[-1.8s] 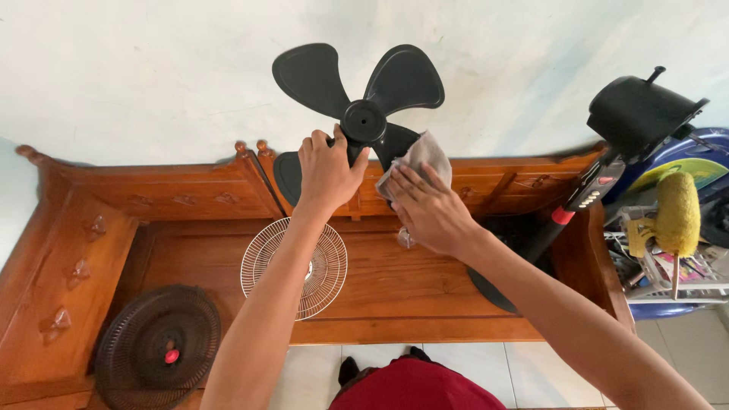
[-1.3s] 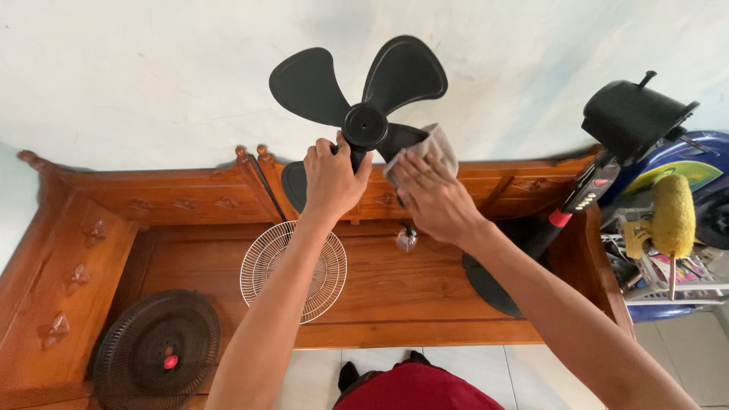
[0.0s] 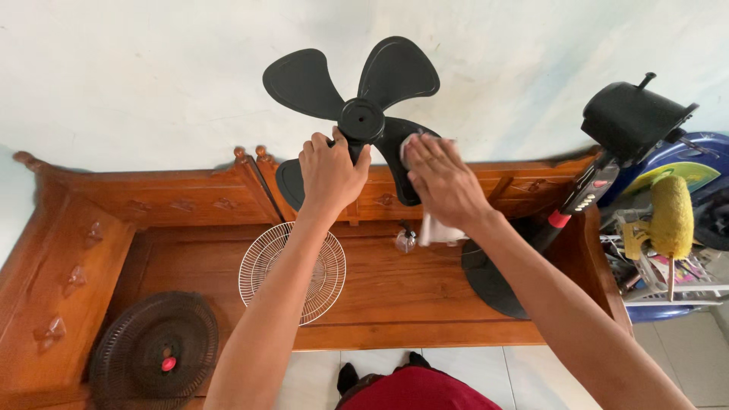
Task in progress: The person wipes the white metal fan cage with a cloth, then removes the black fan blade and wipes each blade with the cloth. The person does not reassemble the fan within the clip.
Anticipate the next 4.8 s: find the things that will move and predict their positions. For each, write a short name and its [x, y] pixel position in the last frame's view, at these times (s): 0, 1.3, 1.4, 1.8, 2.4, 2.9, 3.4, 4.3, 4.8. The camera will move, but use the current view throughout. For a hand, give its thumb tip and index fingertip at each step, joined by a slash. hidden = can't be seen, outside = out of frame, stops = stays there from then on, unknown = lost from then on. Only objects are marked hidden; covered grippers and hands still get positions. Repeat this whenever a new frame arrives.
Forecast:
black four-blade fan propeller: [361, 118] [345, 122] [353, 128] [352, 126] [356, 123] [351, 132] [351, 124] [358, 143] [348, 141]
light gray cloth: [433, 194] [419, 208] [418, 203] [416, 212] [426, 203] [438, 143] [399, 158] [407, 173] [407, 150]
left hand: [367, 150]/[335, 134] [353, 152]/[322, 140] [362, 156]/[333, 150] [361, 153]/[328, 143] [363, 151]/[331, 142] [359, 158]/[327, 148] [361, 152]/[328, 144] [364, 164]/[335, 162] [357, 166]/[329, 164]
right hand: [408, 173]/[407, 139] [400, 178]/[388, 145] [400, 155]/[395, 124] [406, 166]/[402, 136] [380, 195]/[371, 166] [432, 87]/[445, 94] [395, 174]/[384, 141] [406, 176]/[417, 147] [388, 191]/[382, 161]

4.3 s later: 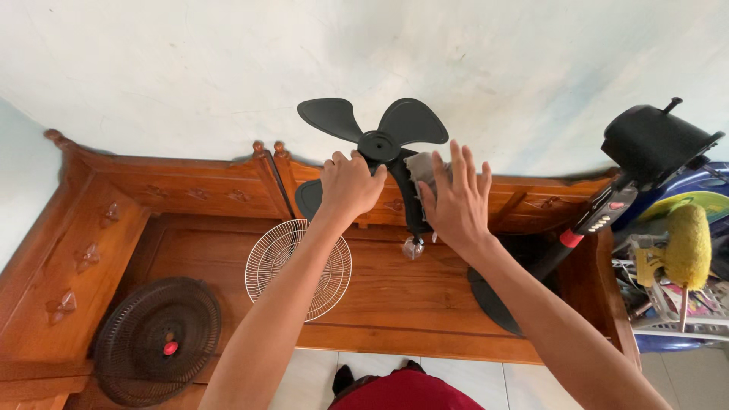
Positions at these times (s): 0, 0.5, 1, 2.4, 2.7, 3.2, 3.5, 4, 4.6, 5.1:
black four-blade fan propeller: [378, 146] [369, 142] [378, 139] [391, 144] [388, 141] [376, 122] [376, 130] [382, 130] [380, 132] [371, 128]
light gray cloth: [426, 179] [428, 156] [424, 169] [431, 190] [434, 180] [447, 131] [429, 158] [432, 152] [423, 169] [424, 156]
left hand: [383, 167]/[354, 162] [376, 168]/[347, 164] [380, 164]/[351, 154] [389, 173]/[361, 149] [387, 166]/[359, 144] [378, 154]/[347, 134] [378, 158]/[349, 139] [382, 157]/[354, 139] [381, 156]/[353, 136] [376, 157]/[347, 142]
right hand: [425, 182]/[438, 154] [405, 195]/[402, 165] [397, 192]/[408, 153] [399, 172]/[429, 171] [427, 153]/[433, 164] [409, 168]/[407, 148] [406, 176]/[406, 154] [411, 167]/[412, 145] [402, 191]/[395, 168] [405, 185]/[397, 165]

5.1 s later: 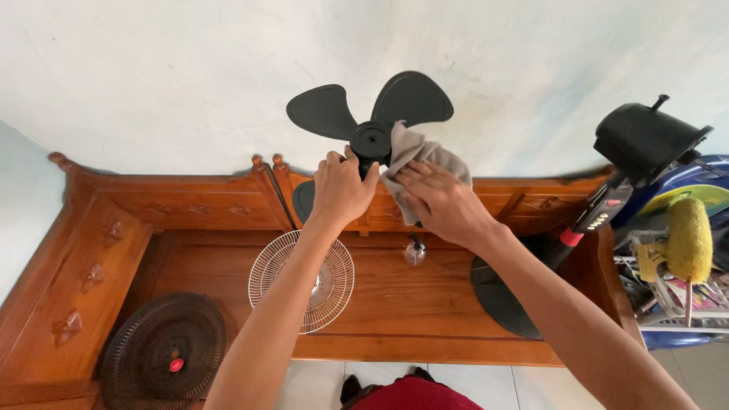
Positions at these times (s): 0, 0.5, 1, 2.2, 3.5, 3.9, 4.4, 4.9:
black four-blade fan propeller: [371, 139] [379, 133] [381, 134] [381, 129] [382, 128] [386, 132] [381, 135] [379, 130]
light gray cloth: [424, 165] [424, 144] [427, 153] [431, 150] [420, 150] [421, 147] [435, 165] [424, 166]
left hand: [377, 167]/[348, 153] [383, 164]/[353, 146] [384, 163]/[354, 145] [384, 159]/[352, 141] [386, 158]/[355, 138] [389, 162]/[358, 143] [384, 162]/[353, 144] [381, 156]/[352, 138]
right hand: [407, 194]/[398, 174] [411, 173]/[405, 151] [412, 172]/[405, 154] [414, 168]/[409, 146] [417, 172]/[415, 150] [417, 162]/[414, 140] [411, 179]/[403, 160] [408, 184]/[403, 162]

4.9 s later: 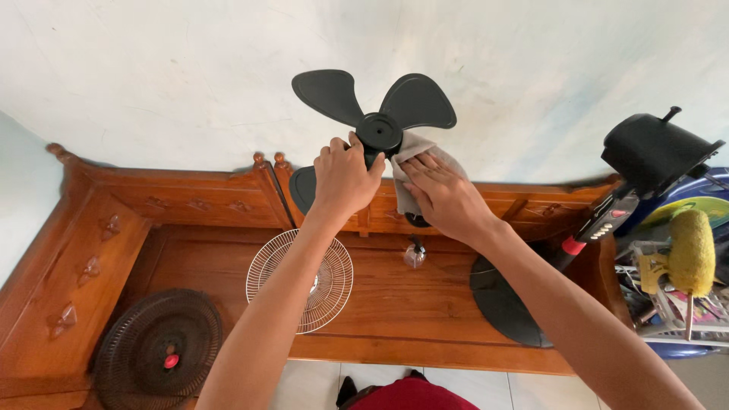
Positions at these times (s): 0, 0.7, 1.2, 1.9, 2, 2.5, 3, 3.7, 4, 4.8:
black four-blade fan propeller: [379, 131] [387, 133] [380, 130] [380, 128] [380, 128] [355, 119] [384, 165] [378, 145] [378, 119] [365, 119]
light gray cloth: [424, 166] [425, 150] [433, 158] [421, 148] [430, 160] [428, 150] [461, 161] [527, 72] [431, 154] [426, 148]
left hand: [381, 157]/[352, 138] [390, 163]/[360, 144] [385, 160]/[354, 141] [384, 159]/[352, 138] [384, 158]/[352, 135] [367, 148]/[331, 133] [384, 171]/[332, 151] [373, 172]/[351, 169] [383, 149]/[358, 159] [381, 143]/[352, 159]
right hand: [408, 184]/[403, 163] [424, 156]/[422, 138] [413, 167]/[410, 147] [414, 168]/[409, 145] [414, 167]/[412, 146] [422, 176]/[413, 152] [460, 124]/[464, 137] [511, 87]/[497, 79] [407, 169]/[398, 147] [402, 174]/[394, 148]

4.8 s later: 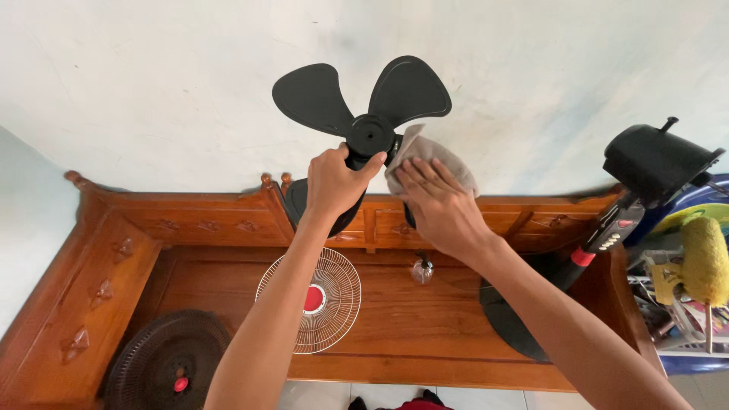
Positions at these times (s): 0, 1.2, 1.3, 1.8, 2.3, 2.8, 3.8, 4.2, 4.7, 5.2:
light gray cloth: [431, 162] [434, 156] [450, 173] [436, 168] [442, 145] [454, 183] [415, 150] [426, 157] [416, 158] [451, 178]
left hand: [386, 158]/[359, 173] [385, 164]/[360, 182] [385, 164]/[360, 183] [387, 167]/[361, 186] [388, 170]/[357, 193] [386, 169]/[355, 191] [379, 174]/[344, 196] [381, 166]/[350, 190] [378, 164]/[349, 190] [388, 165]/[360, 187]

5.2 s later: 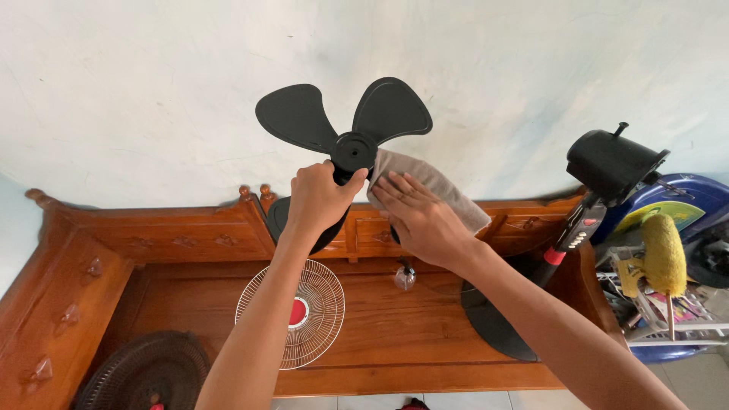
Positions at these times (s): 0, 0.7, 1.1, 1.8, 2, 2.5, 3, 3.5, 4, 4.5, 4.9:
light gray cloth: [427, 186] [396, 162] [428, 180] [411, 167] [430, 183] [415, 176] [402, 158] [410, 147] [407, 165] [426, 187] [438, 217]
right hand: [392, 206]/[378, 183] [399, 183]/[392, 160] [398, 185]/[391, 161] [397, 191]/[385, 169] [393, 196]/[385, 170] [396, 203]/[382, 179] [400, 191]/[390, 168] [401, 180]/[392, 155] [400, 185]/[388, 163] [391, 196]/[381, 172] [421, 166]/[417, 156]

